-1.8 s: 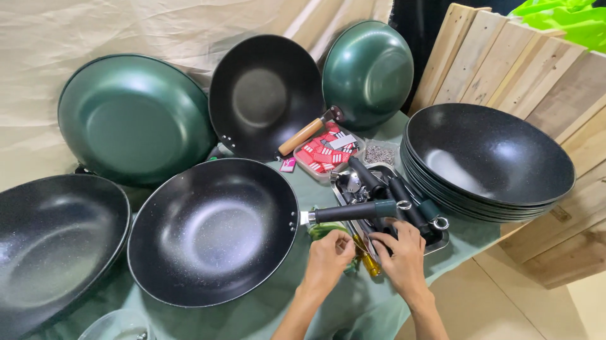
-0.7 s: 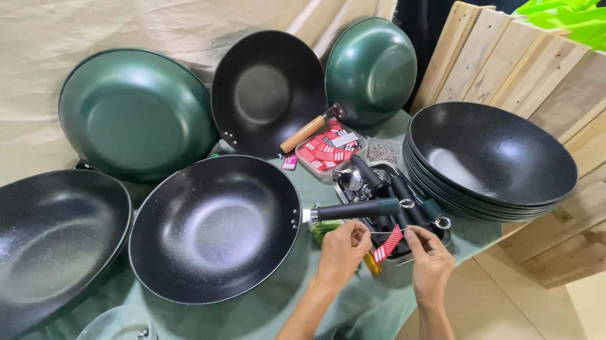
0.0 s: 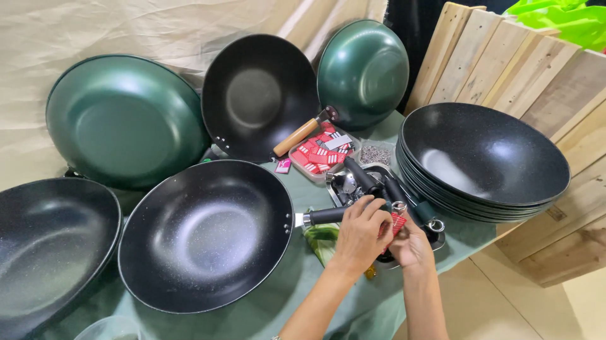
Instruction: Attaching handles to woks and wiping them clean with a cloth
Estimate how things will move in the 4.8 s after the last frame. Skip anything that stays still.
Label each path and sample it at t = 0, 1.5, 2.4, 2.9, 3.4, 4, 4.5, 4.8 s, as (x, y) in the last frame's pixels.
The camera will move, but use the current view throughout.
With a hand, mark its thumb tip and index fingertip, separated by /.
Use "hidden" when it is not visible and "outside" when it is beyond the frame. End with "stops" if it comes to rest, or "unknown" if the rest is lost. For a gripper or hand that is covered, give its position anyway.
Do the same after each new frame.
red and white tag on a bead chain: (394, 225) (388, 242) hidden hidden hidden hidden hidden hidden
left hand: (390, 225)/(387, 221) (400, 234)/(398, 232) (396, 210)/(396, 209) (389, 213)/(394, 198) (388, 212)/(393, 192) (388, 213)/(392, 185) stops
right hand: (402, 210)/(398, 210) (403, 216)/(415, 210) (400, 206)/(401, 204) (396, 211)/(410, 195) (398, 212)/(414, 196) (399, 212)/(421, 191) stops

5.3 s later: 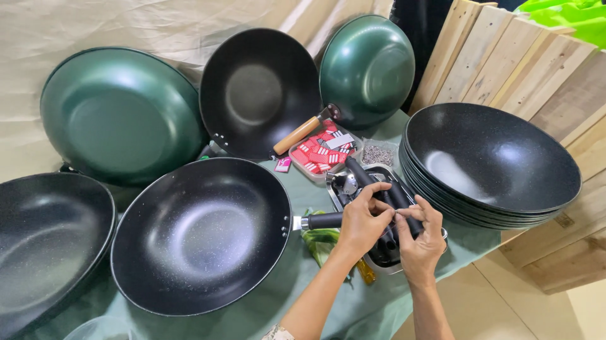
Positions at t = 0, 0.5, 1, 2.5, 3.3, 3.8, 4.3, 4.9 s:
green patterned cloth: (320, 244) (320, 244) (320, 244) (313, 235) (321, 230) (362, 219) (355, 225) (323, 231)
left hand: (389, 213)/(390, 187) (387, 215)/(390, 191) (387, 211)/(391, 192) (303, 247)/(298, 229) (293, 255)/(294, 230) stops
right hand: (401, 216)/(418, 198) (400, 214)/(404, 200) (398, 213)/(410, 192) (318, 253)/(313, 227) (310, 235)/(309, 203) (331, 197)/(348, 184) (320, 220)/(325, 207) (302, 242)/(300, 209)

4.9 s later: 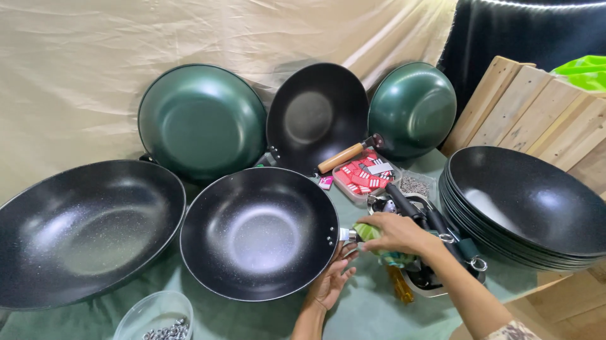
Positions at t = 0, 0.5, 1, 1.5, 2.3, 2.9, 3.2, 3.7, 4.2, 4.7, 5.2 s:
red and white tag on a bead chain: (413, 249) (413, 249) (413, 249) (413, 249) (413, 249) (413, 249) (413, 249) (413, 249) (413, 249) (413, 249) (439, 260)
green patterned cloth: (379, 243) (369, 236) (415, 240) (355, 241) (361, 245) (350, 240) (389, 248) (394, 249) (385, 239) (361, 238) (368, 260)
left hand: (346, 263)/(346, 239) (348, 263)/(346, 242) (347, 265)/(344, 242) (346, 265)/(344, 246) (345, 266)/(343, 247) (346, 266)/(343, 246) (345, 267)/(344, 247) (348, 266)/(346, 247) (347, 268)/(345, 248) (361, 285)/(362, 266) (328, 258)/(328, 247)
right hand: (360, 249)/(356, 221) (361, 249)/(359, 218) (400, 243)/(399, 218) (347, 246)/(347, 219) (351, 244)/(354, 224) (336, 238)/(343, 229) (372, 237)/(378, 228) (367, 227)/(382, 234) (381, 257)/(377, 224) (357, 250)/(355, 224) (368, 278)/(354, 266)

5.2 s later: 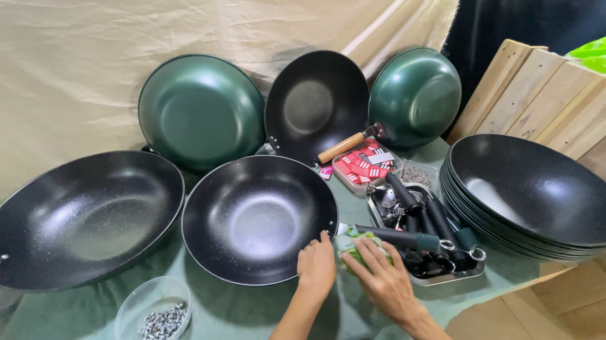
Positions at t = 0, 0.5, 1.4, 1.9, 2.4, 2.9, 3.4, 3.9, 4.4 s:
green wok with black interior and black-green handle: (260, 220) (272, 224) (311, 180) (289, 186) (287, 187) (287, 198) (281, 189) (278, 177) (271, 176)
red and white tag on a bead chain: (424, 248) (436, 255) (179, 205) (89, 248) (123, 252) (114, 252) (92, 259) (89, 252) (83, 251)
green patterned cloth: (358, 248) (355, 261) (349, 231) (347, 234) (356, 226) (360, 227) (351, 218) (344, 219) (316, 152)
left hand: (323, 248)/(323, 236) (340, 248)/(337, 242) (285, 189)/(293, 180) (225, 206)/(243, 194) (213, 213)/(231, 199) (212, 218)/(225, 210) (202, 211)/(221, 209) (201, 201)/(219, 197) (197, 203)/(218, 199)
right hand: (359, 267)/(345, 255) (351, 256)/(350, 244) (357, 215)/(365, 202) (359, 216)/(361, 207) (360, 194)/(350, 192) (362, 196)/(353, 200) (363, 188)/(350, 187) (360, 196)/(355, 207) (336, 128)/(337, 111)

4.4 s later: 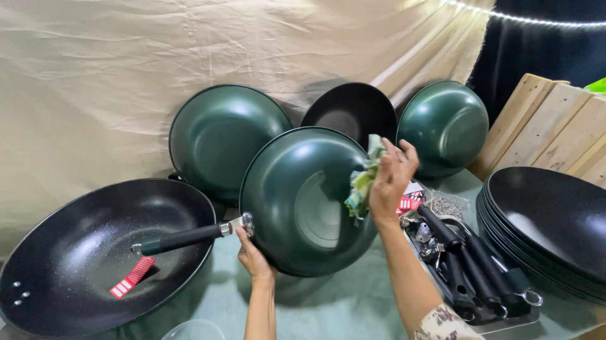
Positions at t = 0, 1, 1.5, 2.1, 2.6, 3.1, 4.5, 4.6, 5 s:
green wok with black interior and black-green handle: (310, 202) (301, 208) (303, 204) (302, 204) (300, 201) (301, 195) (322, 194) stops
red and white tag on a bead chain: (133, 278) (119, 286) (117, 287) (119, 288) (119, 288) (149, 275) (158, 251) (169, 252) (146, 254)
green patterned cloth: (365, 181) (284, 164) (253, 185) (279, 205) (298, 237) (313, 205) (369, 178) (373, 177) (389, 162)
left hand: (238, 229)/(256, 225) (236, 230)/(251, 226) (235, 229)/(254, 229) (229, 230)/(253, 220) (235, 235)/(250, 226) (236, 227)/(249, 223) (250, 227)/(262, 218) stops
right hand: (387, 159)/(385, 141) (271, 135)/(279, 136) (233, 205)/(237, 196) (262, 225)/(257, 212) (296, 265)/(282, 254) (304, 228)/(294, 215) (357, 197)/(361, 185) (366, 194)/(365, 185) (396, 156)/(391, 144)

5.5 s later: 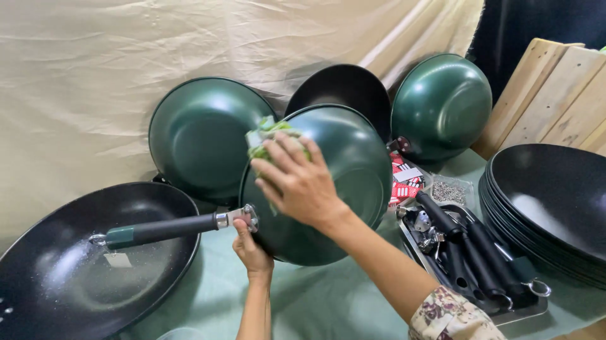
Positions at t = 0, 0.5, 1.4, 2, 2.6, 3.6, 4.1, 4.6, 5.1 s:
green wok with black interior and black-green handle: (317, 185) (315, 184) (302, 185) stops
red and white tag on a bead chain: (117, 260) (125, 266) (128, 267) (129, 271) (128, 276) (142, 287) (125, 280) (125, 281) (130, 280)
green patterned cloth: (272, 144) (258, 180) (361, 161) (339, 138) (315, 171) (311, 243) (359, 147) (350, 139) (254, 188)
left hand: (236, 224)/(256, 213) (229, 213)/(257, 223) (227, 215)/(251, 224) (226, 218)/(248, 221) (225, 216)/(249, 224) (226, 225)/(243, 217) (227, 217)/(253, 228) stops
right hand: (257, 180)/(254, 162) (245, 220)/(236, 206) (350, 174)/(354, 156) (322, 155)/(325, 136) (298, 202)/(296, 181) (296, 280)/(288, 263) (347, 148)/(354, 130) (336, 149)/(340, 131) (243, 230)/(233, 219)

